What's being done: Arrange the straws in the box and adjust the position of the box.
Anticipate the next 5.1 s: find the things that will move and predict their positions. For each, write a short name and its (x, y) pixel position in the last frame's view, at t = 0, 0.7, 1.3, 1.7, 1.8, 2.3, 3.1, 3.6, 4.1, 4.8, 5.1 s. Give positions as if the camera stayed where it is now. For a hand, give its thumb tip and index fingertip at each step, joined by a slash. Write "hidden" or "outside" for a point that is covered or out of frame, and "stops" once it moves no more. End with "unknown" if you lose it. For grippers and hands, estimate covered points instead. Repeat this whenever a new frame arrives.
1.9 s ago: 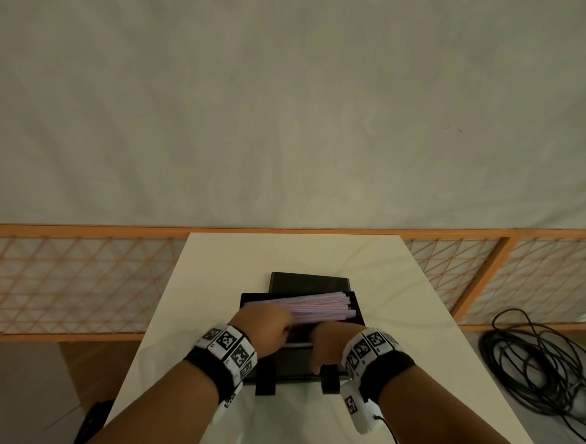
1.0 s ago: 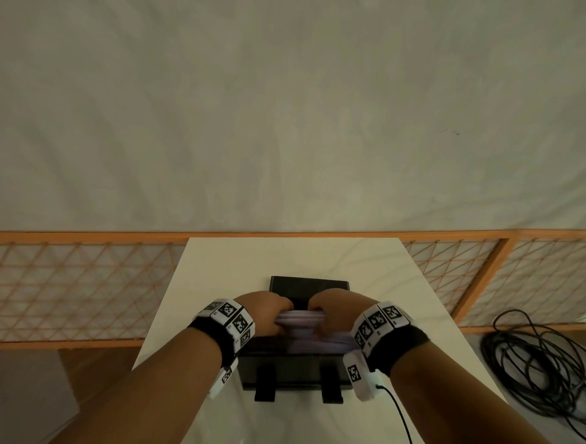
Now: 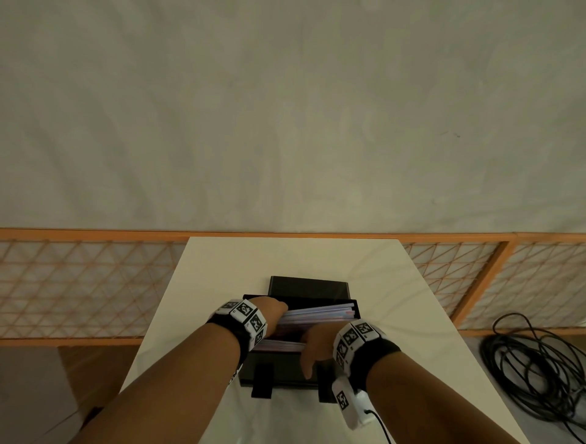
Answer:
black plastic box: (299, 345) (302, 350) (305, 348) (305, 348) (305, 348) (305, 348) (306, 346) (313, 323) (317, 320) (314, 315) (306, 317)
bunch of pink and purple straws: (306, 320) (299, 330) (305, 333) (306, 333) (306, 333) (305, 334) (306, 334) (312, 320) (315, 314) (310, 311) (308, 318)
left hand: (272, 321)/(280, 316) (286, 299)/(296, 295) (269, 335)/(265, 331) (276, 331)/(284, 300) (275, 333)/(277, 310) (275, 334)/(268, 321) (249, 322)/(241, 332) (255, 331)/(257, 326) (263, 330)/(261, 335) (257, 319)/(258, 314) (254, 309)/(256, 283)
right hand: (304, 377)/(305, 356) (313, 348)/(310, 325) (340, 339)/(330, 333) (343, 345)/(331, 331) (341, 344)/(331, 334) (332, 344)/(334, 331) (359, 342)/(381, 360) (380, 311)/(380, 327) (378, 303)/(373, 317) (383, 315)/(370, 313) (363, 349)/(359, 358)

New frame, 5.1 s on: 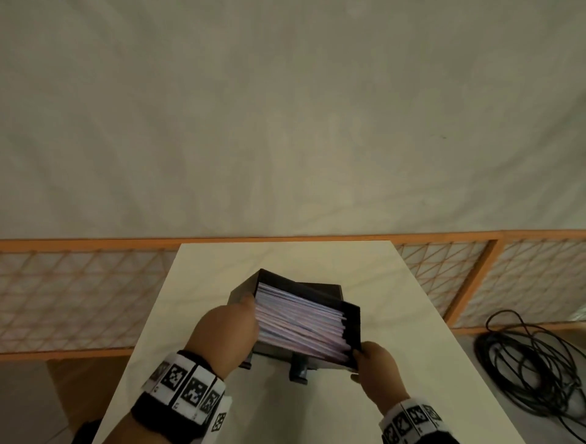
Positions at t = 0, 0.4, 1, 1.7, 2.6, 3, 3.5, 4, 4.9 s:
black plastic box: (298, 321) (297, 323) (291, 336) (291, 313) (293, 329) (300, 337) (300, 333) (303, 319) (291, 340)
bunch of pink and purple straws: (300, 322) (296, 323) (293, 332) (294, 314) (293, 329) (296, 325) (296, 320) (299, 319) (290, 328)
left hand: (245, 315)/(247, 289) (238, 315)/(240, 302) (235, 348)/(258, 321) (231, 331)/(230, 310) (237, 347)/(240, 313) (240, 358)/(255, 342) (240, 333)/(255, 330) (242, 339)/(254, 305) (236, 337)/(237, 325)
right hand: (356, 352)/(352, 361) (355, 347)/(347, 358) (357, 349)/(333, 336) (358, 316)/(349, 324) (352, 335)/(344, 340) (361, 304)/(349, 315) (371, 315)/(360, 330) (369, 330)/(361, 326) (344, 329)/(343, 324)

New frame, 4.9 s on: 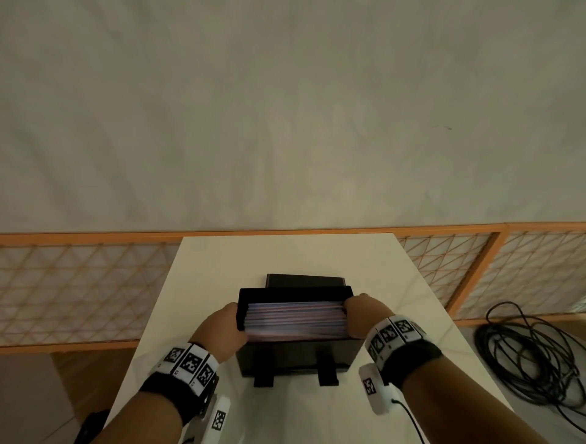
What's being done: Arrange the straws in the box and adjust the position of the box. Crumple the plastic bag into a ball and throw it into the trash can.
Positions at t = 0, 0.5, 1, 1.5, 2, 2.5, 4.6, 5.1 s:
bunch of pink and purple straws: (296, 320) (301, 321) (300, 321) (300, 322) (303, 317) (297, 320) (310, 298) (310, 298)
left hand: (242, 329)/(243, 318) (259, 312)/(270, 302) (240, 317)/(261, 305) (246, 336)/(252, 323) (260, 312)/(261, 306) (302, 361)/(285, 312) unknown
right hand: (350, 322)/(348, 316) (348, 313)/(350, 307) (357, 305)/(358, 307) (336, 313)/(332, 302) (302, 367)/(294, 326) (303, 362)/(306, 306) unknown

